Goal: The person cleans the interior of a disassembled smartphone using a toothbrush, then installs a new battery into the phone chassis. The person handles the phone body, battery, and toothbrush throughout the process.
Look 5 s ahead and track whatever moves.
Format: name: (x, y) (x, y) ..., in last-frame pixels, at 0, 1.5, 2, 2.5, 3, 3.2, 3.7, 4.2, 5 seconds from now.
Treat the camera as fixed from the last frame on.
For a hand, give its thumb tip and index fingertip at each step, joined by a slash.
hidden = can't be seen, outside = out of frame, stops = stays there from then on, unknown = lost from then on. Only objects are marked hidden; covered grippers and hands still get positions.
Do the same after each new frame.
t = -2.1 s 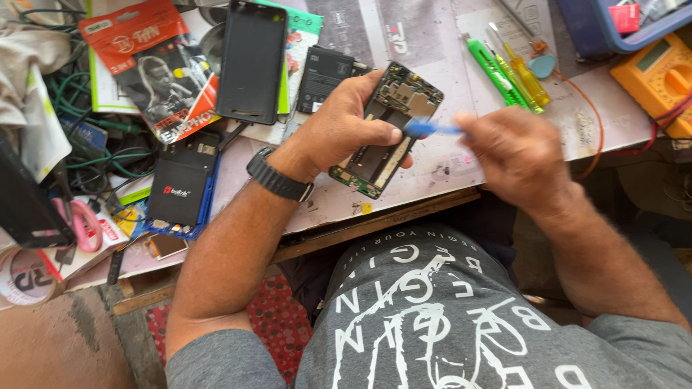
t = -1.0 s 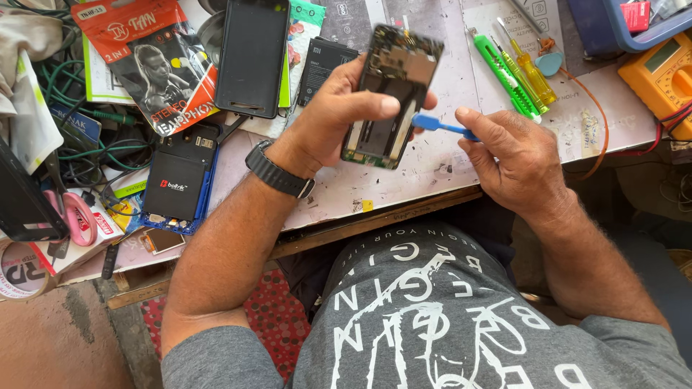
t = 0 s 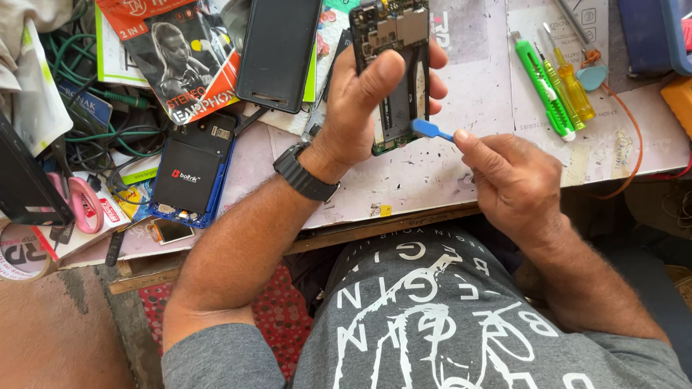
disassembled smartphone body: (394, 73) (382, 59) (381, 63) (385, 61) (384, 62) (381, 64) (396, 71) (380, 60) (431, 55)
blue toothbrush: (458, 140) (439, 152) (447, 140) (452, 139) (448, 138) (466, 145) (467, 112) (474, 133) (553, 70)
left hand: (387, 66)/(431, 49) (343, 32)/(410, 17) (355, 40)/(415, 34) (357, 33)/(418, 29) (365, 37)/(422, 32) (368, 43)/(411, 19) (389, 48)/(427, 29) (350, 39)/(400, 6) (354, 87)/(457, 35)
right hand: (471, 155)/(455, 130) (452, 164)/(430, 145) (457, 151)/(443, 128) (458, 149)/(448, 124) (454, 153)/(449, 130) (446, 154)/(467, 107) (442, 123)/(456, 97) (429, 142)/(450, 97) (481, 111)/(493, 87)

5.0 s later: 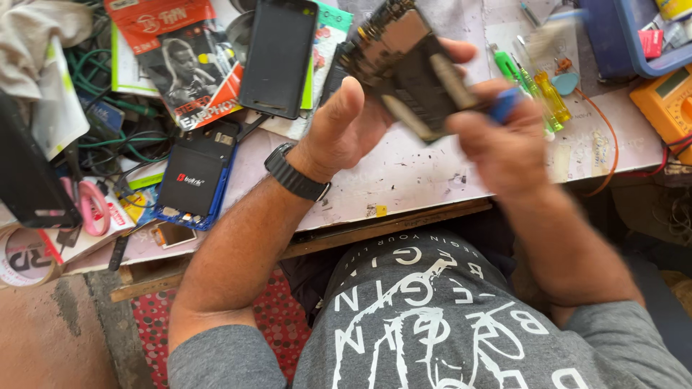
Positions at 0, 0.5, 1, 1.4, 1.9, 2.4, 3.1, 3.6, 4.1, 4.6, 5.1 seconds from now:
disassembled smartphone body: (411, 70) (454, 132) (430, 146) (409, 156) (408, 152) (414, 128) (402, 107) (408, 114) stops
blue toothbrush: (519, 81) (545, 111) (475, 146) (424, 168) (427, 166) (471, 106) (465, 135) (457, 140) (457, 138) stops
left hand: (343, 96)/(432, 53) (399, 176)/(460, 134) (423, 208)/(454, 143) (435, 195)/(458, 143) (443, 192)/(459, 138) (451, 145)/(449, 92) (427, 121)/(419, 70) (436, 132)/(428, 72) (429, 138)/(431, 74) stops
right hand: (460, 120)/(469, 98) (509, 132)/(507, 108) (469, 151)/(455, 123) (431, 174)/(418, 142) (434, 164)/(413, 135) (456, 129)/(460, 83) (472, 142)/(467, 124) (463, 141)/(450, 128) (462, 145)/(450, 124) (460, 147)/(453, 123) (459, 146)/(453, 119)

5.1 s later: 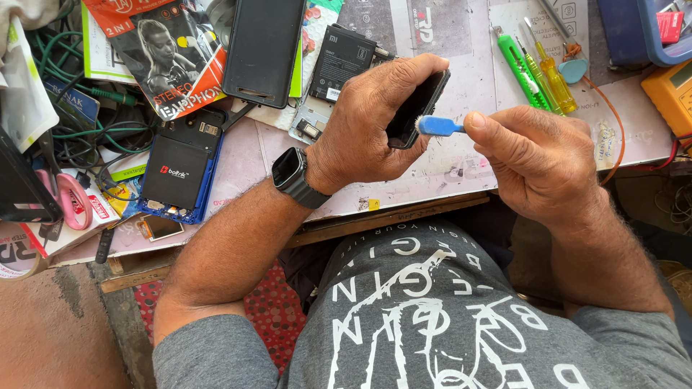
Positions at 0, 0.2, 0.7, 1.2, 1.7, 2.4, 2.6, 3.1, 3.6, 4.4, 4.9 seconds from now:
blue toothbrush: (470, 130) (473, 127) (477, 115) (476, 116) (477, 122) (480, 120) (484, 118) (478, 114) stops
right hand: (469, 141)/(464, 113) (472, 138)/(468, 111) (473, 130)/(473, 97) (471, 134)/(476, 101) (470, 140)/(473, 107) (474, 137)/(477, 104) (478, 135)/(481, 101) (471, 133)/(477, 94) stops

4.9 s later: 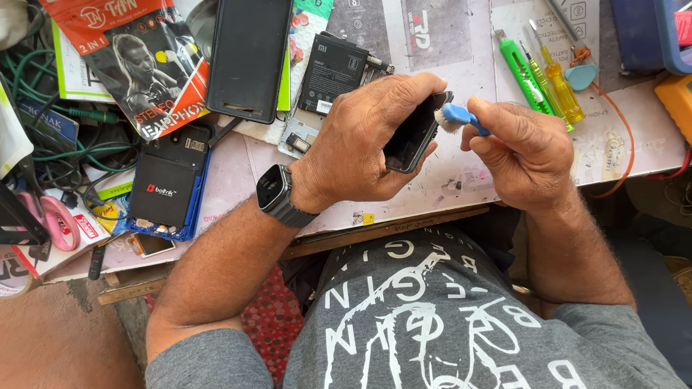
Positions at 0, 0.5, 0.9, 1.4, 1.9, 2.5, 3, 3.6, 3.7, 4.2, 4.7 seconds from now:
disassembled smartphone body: (417, 132) (420, 132) (417, 131) (401, 111) (411, 123) (415, 127) (420, 134) (418, 128) (413, 125) (416, 137) (418, 140)
blue toothbrush: (479, 125) (485, 127) (479, 142) (449, 124) (521, 137) (498, 150) (489, 155) (529, 140) (489, 153) stops
left hand: (435, 143)/(438, 82) (440, 144)/(447, 82) (447, 160)/(456, 86) (434, 139)/(443, 69) (438, 143)/(453, 75) (438, 140)/(453, 80) (436, 142)/(459, 86) (436, 139)/(455, 82) (428, 139)/(451, 79) (437, 145)/(454, 87) (439, 147)/(455, 91)
right hand: (470, 144)/(475, 104) (472, 147)/(479, 105) (470, 147)/(482, 119) (452, 129)/(454, 97) (519, 152)/(529, 116) (497, 161)/(493, 133) (498, 153)/(496, 129) (515, 150)/(521, 123) (499, 161)/(500, 136) (497, 157)/(499, 131) (495, 156)/(499, 130)

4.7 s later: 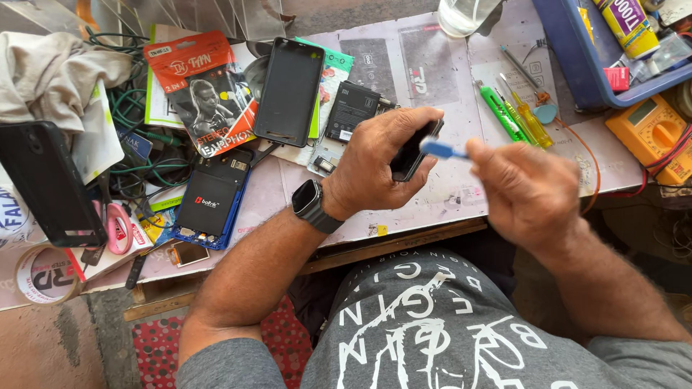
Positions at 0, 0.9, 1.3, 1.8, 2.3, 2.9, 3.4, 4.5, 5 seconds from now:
blue toothbrush: (472, 157) (493, 151) (476, 155) (483, 149) (478, 151) (481, 150) (480, 151) (485, 140) (473, 159)
right hand: (476, 162)/(473, 136) (490, 166)/(486, 138) (481, 165)/(478, 139) (483, 162)/(482, 136) (476, 161)/(478, 133) (482, 159)/(485, 132) (478, 160)/(481, 132) (480, 152)/(485, 126) (470, 167)/(471, 140)

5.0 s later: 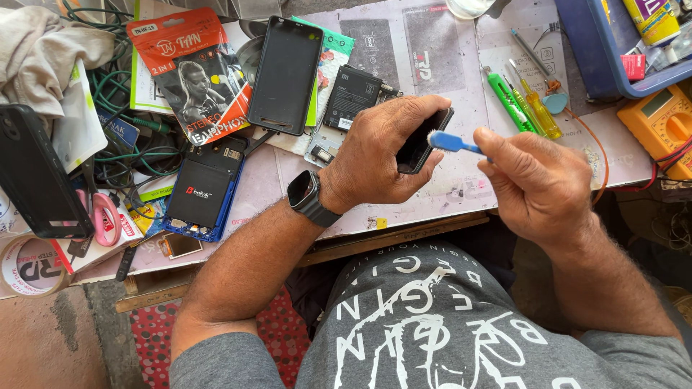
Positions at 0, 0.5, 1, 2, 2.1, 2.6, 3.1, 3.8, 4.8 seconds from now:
disassembled smartphone body: (423, 140) (420, 129) (402, 110) (397, 122) (397, 123) (400, 124) (393, 120) (414, 141) (425, 146)
blue toothbrush: (482, 152) (532, 122) (569, 136) (499, 102) stops
left hand: (440, 153)/(447, 99) (437, 152)/(443, 100) (429, 131)/(441, 86) (430, 129)/(431, 87) (429, 130)/(431, 88) (432, 130)/(435, 93) (391, 88)/(424, 76) (418, 112)/(449, 111) (432, 121)/(415, 85)
right hand: (476, 159)/(480, 131) (517, 127)/(532, 103) (549, 140)/(559, 130) (497, 96)/(500, 93) (493, 92)/(496, 88) (480, 98)/(491, 94) (397, 180)/(455, 98) (440, 164)/(435, 134) (446, 165)/(441, 142)

